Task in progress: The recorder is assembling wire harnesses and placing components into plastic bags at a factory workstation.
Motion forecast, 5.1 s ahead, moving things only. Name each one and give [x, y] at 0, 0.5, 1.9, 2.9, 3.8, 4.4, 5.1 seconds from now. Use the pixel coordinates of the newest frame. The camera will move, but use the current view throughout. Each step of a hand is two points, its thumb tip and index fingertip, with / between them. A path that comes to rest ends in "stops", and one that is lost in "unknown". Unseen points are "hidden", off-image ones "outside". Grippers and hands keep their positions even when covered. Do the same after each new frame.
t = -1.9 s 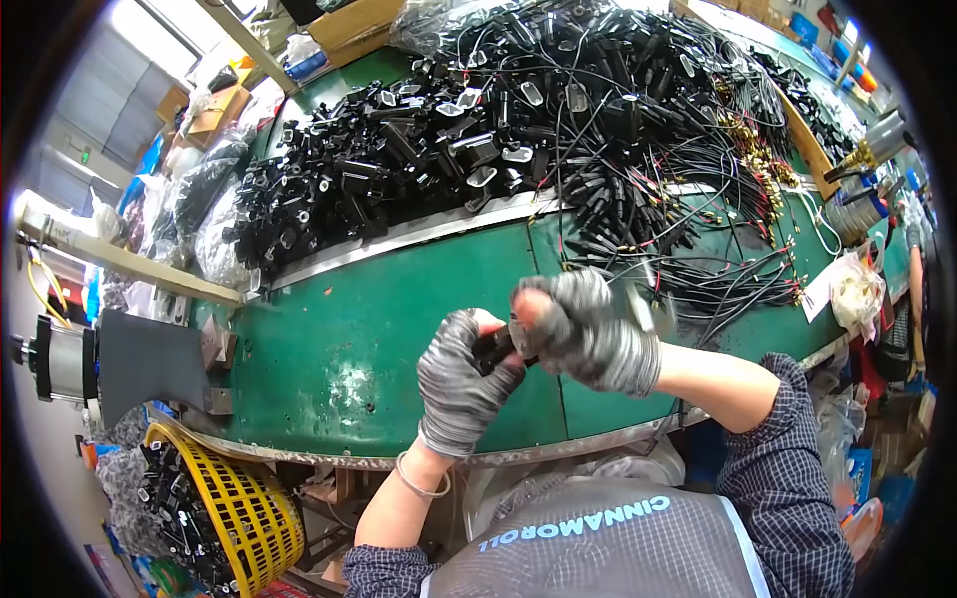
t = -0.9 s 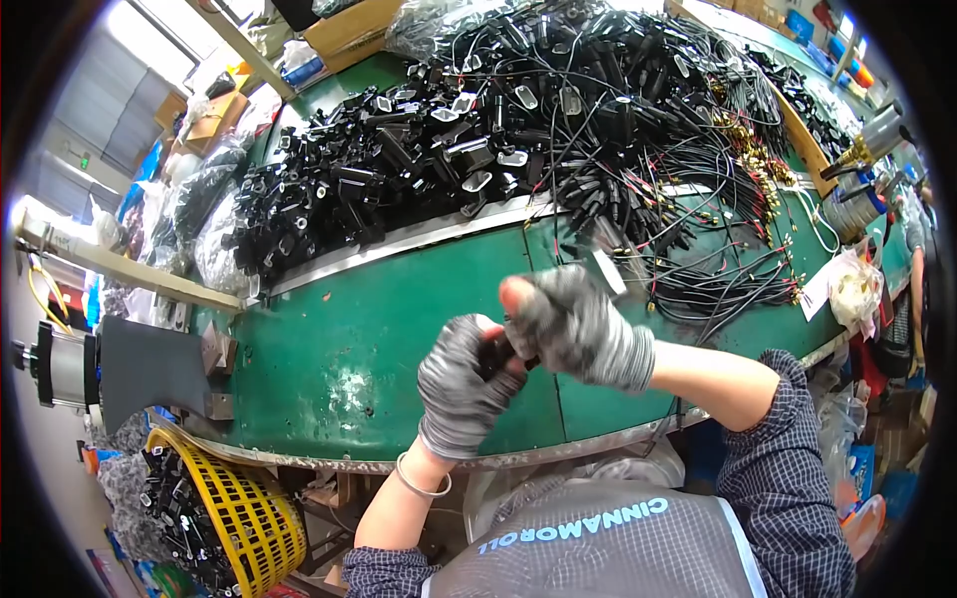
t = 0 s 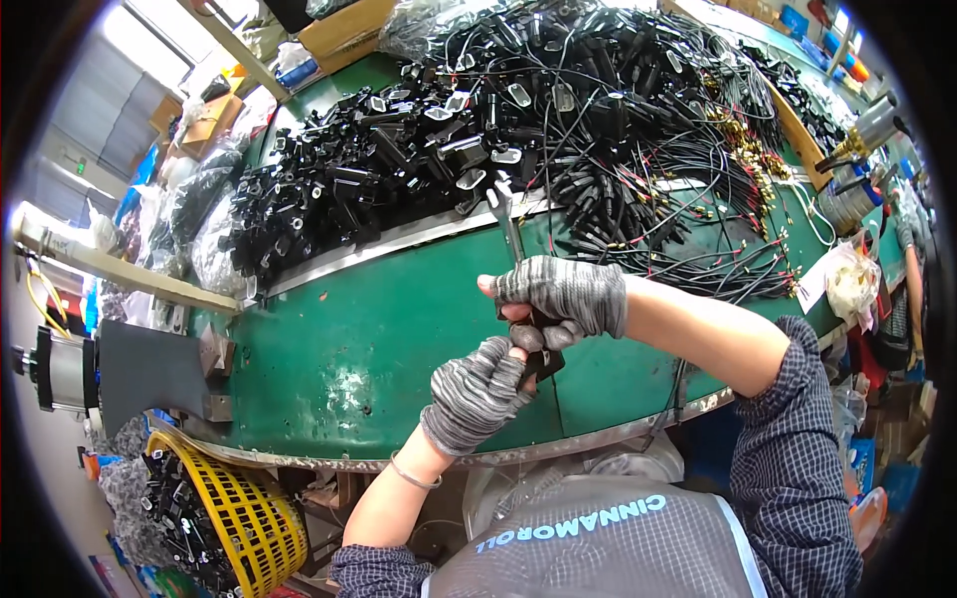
silver open-end wrench: [511, 236] hidden [732, 290] stops
clear plastic bag with a stuffed bun: [851, 284] [851, 284] [870, 302] [744, 314] [566, 379] [605, 465] [668, 506]
black ignition coil: [538, 359] [520, 315] hidden hidden hidden hidden hidden
left hand: [528, 367]/[509, 344] [506, 330]/[489, 308] [634, 353]/[638, 326] [519, 297]/[591, 284] unknown
right hand: [483, 282]/[513, 315] [590, 281]/[597, 259] [862, 230]/[862, 233] [838, 398]/[840, 340] [638, 407]/[588, 406] [664, 466]/[572, 435] [673, 525]/[585, 494]

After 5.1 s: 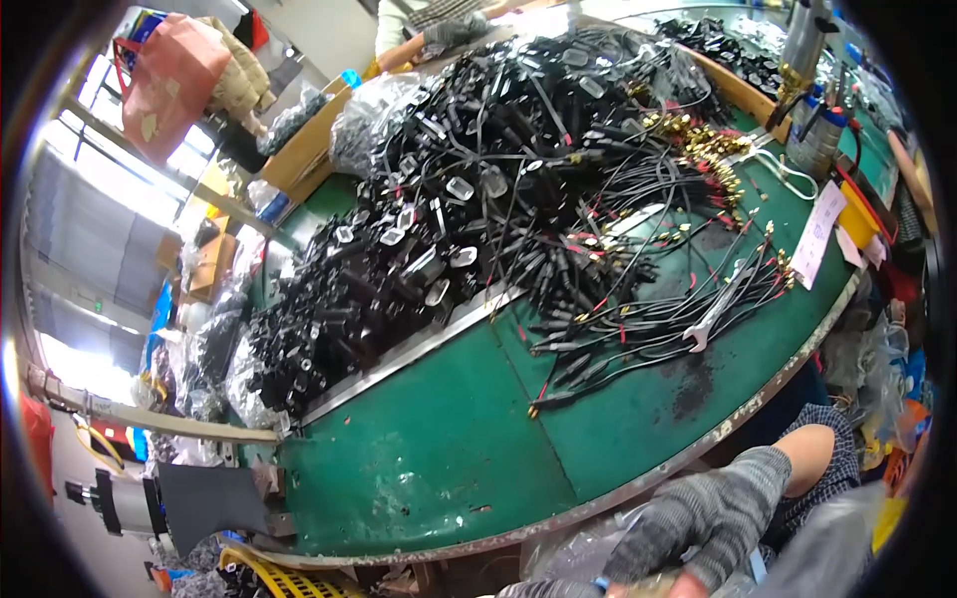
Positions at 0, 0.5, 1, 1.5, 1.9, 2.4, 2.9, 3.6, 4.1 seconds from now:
clear plastic bag with a stuffed bun: [628, 576] [718, 565] [661, 554] [723, 554] [578, 483] [608, 498] [810, 243] [837, 246] [837, 246]
right hand: [645, 588]/[571, 563] [696, 572]/[638, 547] [640, 554]/[594, 515] [635, 517]/[601, 491] [679, 428]/[620, 385] [600, 485]/[575, 393] [820, 250]/[821, 209] [734, 316]/[716, 295] [710, 326]/[700, 311]

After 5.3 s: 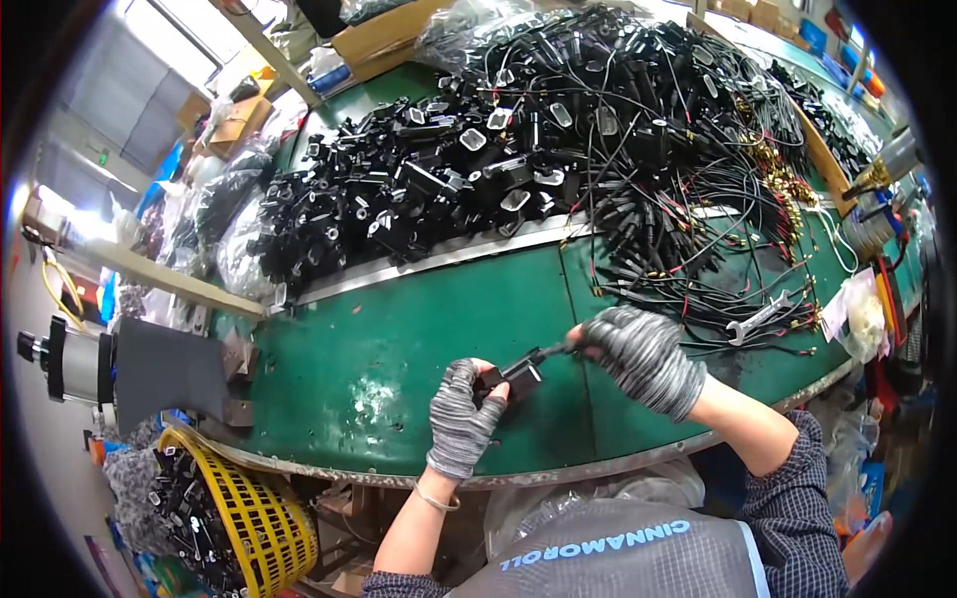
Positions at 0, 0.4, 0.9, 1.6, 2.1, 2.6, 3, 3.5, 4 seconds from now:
black ignition coil: [511, 380] [550, 387] [567, 391] [554, 381] [560, 388] [564, 394] [565, 388] [474, 313] [474, 313]
black ignition coil: hidden hidden hidden hidden hidden hidden hidden [376, 235] [482, 339]
black cable with plug cap: [565, 347] [720, 354] [723, 348] [712, 347] [714, 348] [715, 346] [712, 349] [573, 296] [573, 296]
left hand: [500, 384]/[491, 369] [533, 396]/[525, 376] [556, 391]/[554, 371] [545, 374]/[537, 363] [552, 376]/[543, 361] [549, 371]/[539, 363] [546, 356]/[538, 352] [394, 240]/[366, 226] [471, 337]/[470, 324]
right hand: [585, 354]/[582, 339] [583, 372]/[579, 359] [591, 383]/[590, 369] [568, 371]/[565, 349] [566, 369]/[563, 346] [561, 368]/[567, 348] [575, 359]/[582, 337] [758, 327]/[755, 307] [751, 336]/[746, 313]

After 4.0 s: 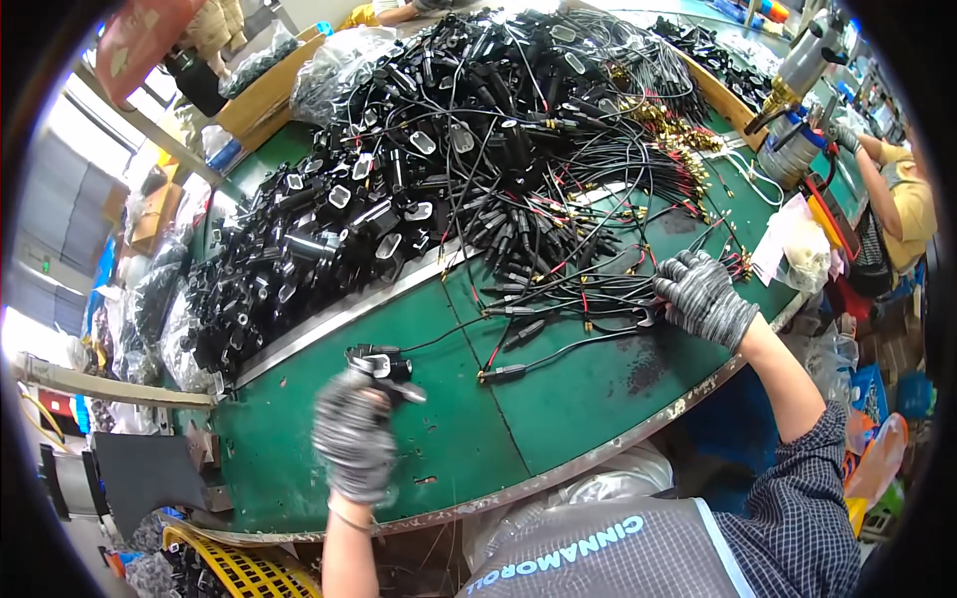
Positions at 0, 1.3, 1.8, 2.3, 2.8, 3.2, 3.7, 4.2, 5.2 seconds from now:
black ignition coil: [386, 392] [468, 429] [494, 450] [482, 442] [487, 449] [467, 430] [465, 436] [477, 442] [379, 437]
black cable with plug cap: hidden [584, 348] [651, 365] [598, 350] [596, 343] [585, 350] [578, 347] [582, 343] [534, 372]
left hand: [376, 392]/[369, 381] [481, 434]/[463, 417] [478, 427]/[469, 421] [474, 427]/[460, 417] [477, 427]/[464, 417] [485, 429]/[450, 404] [485, 431]/[454, 409] [468, 426]/[457, 413] [372, 421]/[360, 416]
right hand: [673, 307]/[661, 285] [495, 419]/[487, 404] [485, 418]/[485, 397] [484, 425]/[480, 401] [488, 425]/[485, 404] [484, 422]/[481, 404] [480, 424]/[476, 403] [481, 420]/[476, 401] [663, 298]/[659, 279]

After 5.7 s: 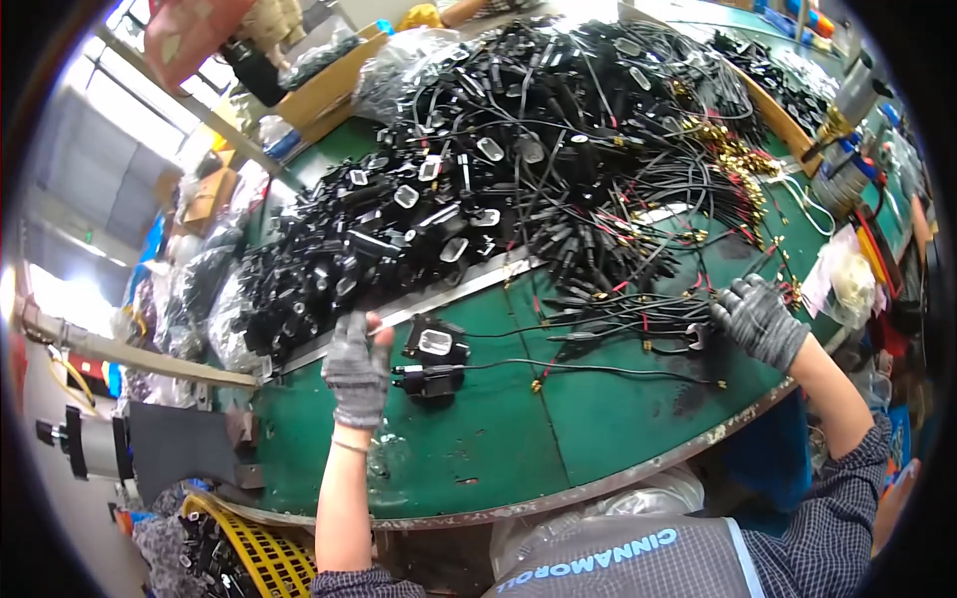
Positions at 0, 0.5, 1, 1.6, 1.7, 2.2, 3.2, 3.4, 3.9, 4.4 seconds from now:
silver open-end wrench: [704, 330] [687, 362] [632, 413] stops
black ignition coil: hidden hidden [414, 376] [498, 440] [493, 445] [535, 435] [543, 443] [544, 447] [541, 443] [471, 421]
black cable with plug cap: hidden hidden hidden [811, 268] [608, 357] [562, 409] [648, 362] [648, 363] [639, 356] [536, 379]
left hand: [397, 325]/[383, 319] [369, 264]/[381, 230] [426, 383]/[397, 335] [499, 453]/[472, 414] [489, 453]/[470, 423] [519, 443]/[507, 429] [526, 429]/[518, 420] [526, 430]/[518, 422] [526, 428]/[515, 417] [451, 408]/[444, 403]
right hand: [726, 322]/[720, 310] [701, 362]/[697, 348] [588, 350]/[592, 327] [762, 286]/[743, 240] [625, 375]/[626, 346] [563, 419]/[562, 397] [539, 429]/[539, 406] [541, 432]/[539, 408] [537, 426]/[536, 407] [555, 395]/[543, 365]

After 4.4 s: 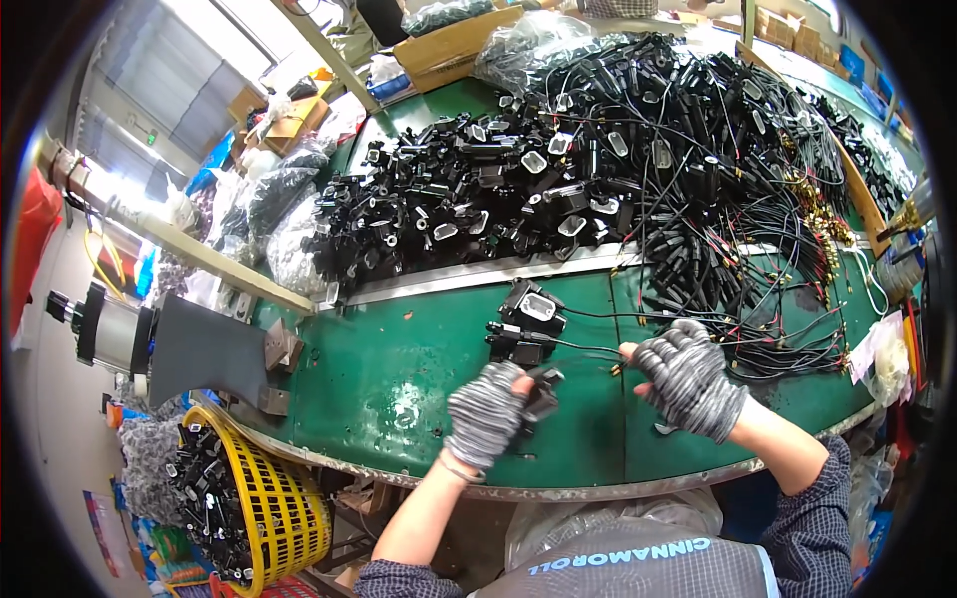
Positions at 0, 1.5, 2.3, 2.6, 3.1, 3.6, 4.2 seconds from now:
black ignition coil: [537, 398] [483, 375] stops
black ignition coil: hidden hidden [591, 405] [605, 418] [597, 418] [616, 416] [582, 427]
black cable with plug cap: hidden [700, 299] [653, 389] [651, 405] [712, 341] [748, 339] [705, 337]
left hand: [528, 379]/[520, 373] [557, 436]/[564, 394] [583, 415]/[563, 396] [606, 422]/[598, 402] [592, 410]/[584, 399] [608, 410]/[599, 398] [583, 410]/[576, 405]
right hand: [636, 388]/[633, 356] [701, 319]/[705, 305] [643, 400]/[648, 384] [639, 410]/[644, 396] [766, 299]/[761, 287] [657, 406]/[651, 372] [601, 413]/[604, 394]

